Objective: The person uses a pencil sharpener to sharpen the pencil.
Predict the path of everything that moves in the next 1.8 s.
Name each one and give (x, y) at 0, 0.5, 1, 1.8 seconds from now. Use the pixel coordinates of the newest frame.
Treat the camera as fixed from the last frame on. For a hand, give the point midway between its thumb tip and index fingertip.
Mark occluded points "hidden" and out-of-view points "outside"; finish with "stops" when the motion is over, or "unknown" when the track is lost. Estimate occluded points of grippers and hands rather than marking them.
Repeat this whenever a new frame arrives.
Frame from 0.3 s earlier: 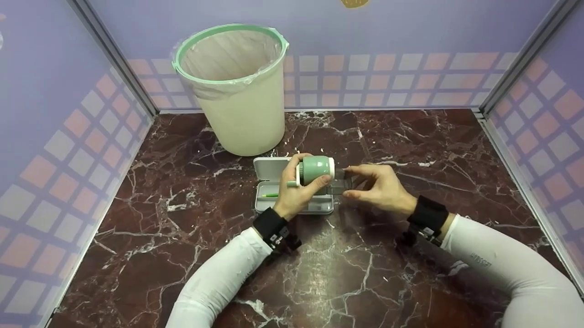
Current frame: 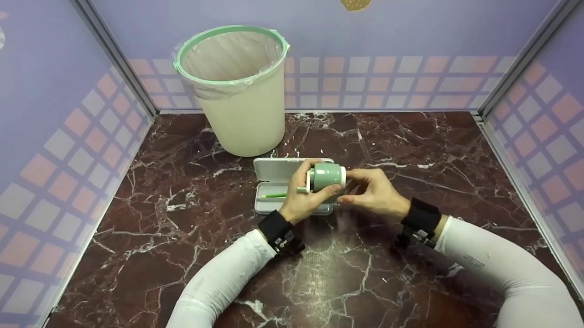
green and white pencil sharpener: (327, 177) (330, 177) (340, 183) (360, 186)
left hand: (329, 171) (334, 171) (341, 180) (352, 181)
right hand: (335, 185) (333, 189) (339, 193) (358, 195)

